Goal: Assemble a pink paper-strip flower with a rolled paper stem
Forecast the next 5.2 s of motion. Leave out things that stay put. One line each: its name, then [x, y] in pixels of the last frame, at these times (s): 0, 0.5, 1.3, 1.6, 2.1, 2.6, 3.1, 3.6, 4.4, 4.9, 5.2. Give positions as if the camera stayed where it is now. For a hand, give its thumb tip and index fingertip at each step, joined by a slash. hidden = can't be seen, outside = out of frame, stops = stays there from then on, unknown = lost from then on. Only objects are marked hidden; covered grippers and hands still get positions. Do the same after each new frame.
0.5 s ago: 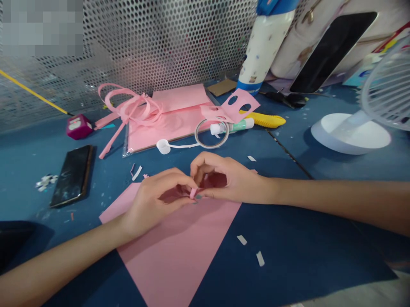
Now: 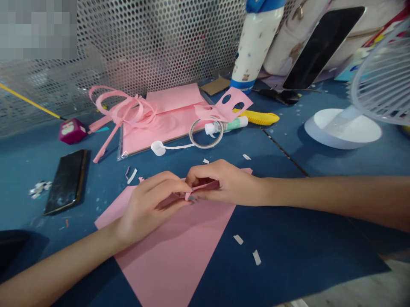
small pink paper strip roll: [189, 195] [187, 195] [191, 187] [189, 190] [186, 182] [188, 180] [191, 179] [193, 178] [192, 182] [194, 179] [193, 182]
left hand: [190, 195]/[192, 196] [186, 192]/[190, 194] [184, 187]/[185, 188] [188, 189]/[188, 185] [185, 182]/[183, 182] [180, 179]/[179, 186] [180, 181]/[176, 193] [181, 177]/[178, 192] [195, 186]/[195, 175] [185, 179]/[190, 182] [188, 182]/[192, 183]
right hand: [189, 197]/[193, 193] [193, 186]/[187, 193] [189, 191]/[192, 191] [188, 197]/[189, 194] [189, 185]/[191, 187] [187, 186]/[193, 185] [185, 185]/[188, 185] [184, 182]/[192, 182] [189, 194]/[195, 188] [186, 190]/[197, 185] [192, 189]/[206, 186]

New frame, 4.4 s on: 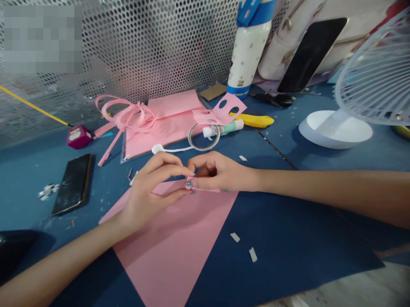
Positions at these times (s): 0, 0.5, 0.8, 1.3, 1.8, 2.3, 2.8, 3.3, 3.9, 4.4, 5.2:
small pink paper strip roll: [190, 182] [192, 179] [191, 182] [188, 187] [190, 194] [192, 183] [189, 190] [195, 181] [186, 189] [194, 185] [194, 184]
left hand: [193, 185]/[192, 175] [184, 179]/[188, 182] [186, 182]/[190, 183] [190, 186]/[191, 181] [189, 192]/[191, 188] [182, 183]/[186, 185] [194, 195]/[193, 183] [182, 183]/[187, 187] [189, 186]/[189, 184] [187, 186]/[187, 189] [186, 185]/[186, 185]
right hand: [187, 192]/[193, 187] [185, 189]/[195, 184] [190, 188]/[203, 185] [186, 195]/[195, 192] [188, 204]/[198, 199] [186, 190]/[191, 184] [190, 200]/[194, 190] [184, 198]/[193, 187] [185, 196]/[190, 190] [186, 202]/[195, 190] [187, 195]/[193, 189]

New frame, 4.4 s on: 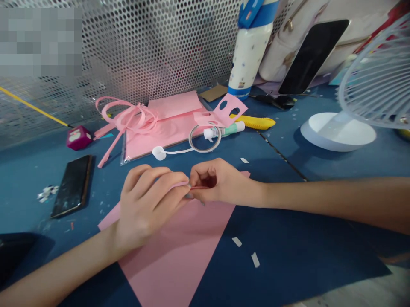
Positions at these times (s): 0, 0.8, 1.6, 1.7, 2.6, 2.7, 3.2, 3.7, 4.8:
small pink paper strip roll: [195, 188] [195, 187] [186, 193] [185, 194] [182, 191] [182, 190] [185, 190] [185, 186] [187, 192]
right hand: [186, 205]/[196, 193] [188, 199]/[193, 193] [189, 194]/[189, 194] [189, 193]/[188, 194] [194, 190]/[186, 205] [192, 190]/[185, 203] [191, 188]/[184, 199] [190, 187]/[181, 196] [197, 191]/[188, 196]

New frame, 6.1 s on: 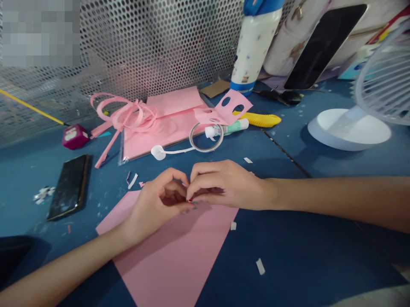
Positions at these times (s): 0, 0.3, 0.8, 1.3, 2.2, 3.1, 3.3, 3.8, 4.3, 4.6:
small pink paper strip roll: [190, 201] [191, 202] [189, 199] [189, 201] [191, 207] [188, 200] [188, 181] hidden hidden hidden
pink looped paper-strip flower: [126, 116] [126, 116] [126, 116] [126, 116] [126, 116] [122, 116] [117, 109] [166, 138] stops
left hand: [197, 205]/[187, 188] [196, 204]/[187, 186] [196, 203]/[187, 180] [199, 204]/[189, 180] [196, 214]/[185, 162] [113, 143]/[113, 140] [105, 139]/[115, 138] [128, 151]/[139, 147] [129, 155]/[138, 150] [130, 155]/[139, 150]
right hand: [192, 197]/[189, 199] [193, 195]/[190, 199] [189, 203]/[186, 198] [190, 200]/[188, 197] [190, 221]/[189, 208] [187, 208]/[188, 202] [191, 179]/[190, 179] [239, 102]/[236, 99] [233, 111]/[229, 111] [234, 112]/[229, 112]

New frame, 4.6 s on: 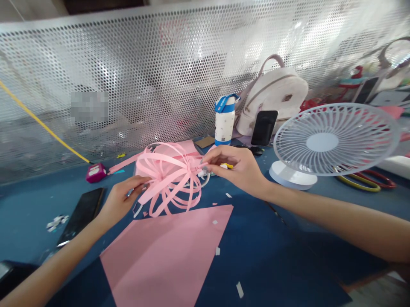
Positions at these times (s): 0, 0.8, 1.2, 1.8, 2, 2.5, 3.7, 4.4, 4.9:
pink looped paper-strip flower: [171, 177] [173, 178] [174, 178] [171, 177] [173, 178] [177, 184] [181, 187] [178, 204] [175, 202]
left hand: [148, 186]/[152, 184] [147, 187]/[155, 185] [146, 187]/[155, 186] [146, 188]/[150, 191] [147, 190]/[155, 189] [151, 192]/[158, 192] [154, 192]/[160, 192] [163, 201]/[164, 216] [166, 202]/[163, 209]
right hand: [205, 166]/[204, 165] [205, 167]/[204, 166] [204, 168]/[205, 166] [203, 167]/[205, 170] [201, 172]/[196, 164] [199, 183]/[191, 169] [202, 185]/[193, 175] [200, 196]/[189, 186] [197, 198]/[189, 187]

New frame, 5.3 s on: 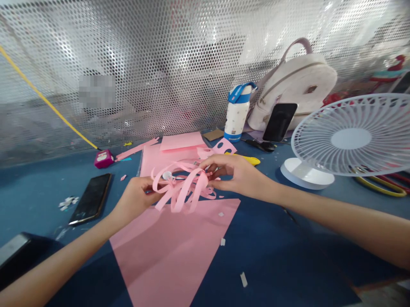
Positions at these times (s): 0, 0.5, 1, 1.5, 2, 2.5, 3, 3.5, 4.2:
left hand: [171, 190]/[173, 189] [163, 186]/[167, 186] [163, 189]/[162, 191] [169, 191]/[166, 189] [167, 194]/[165, 191] [171, 187]/[168, 189] [167, 187]/[166, 182] [161, 183]/[161, 183] [161, 188]/[163, 188]

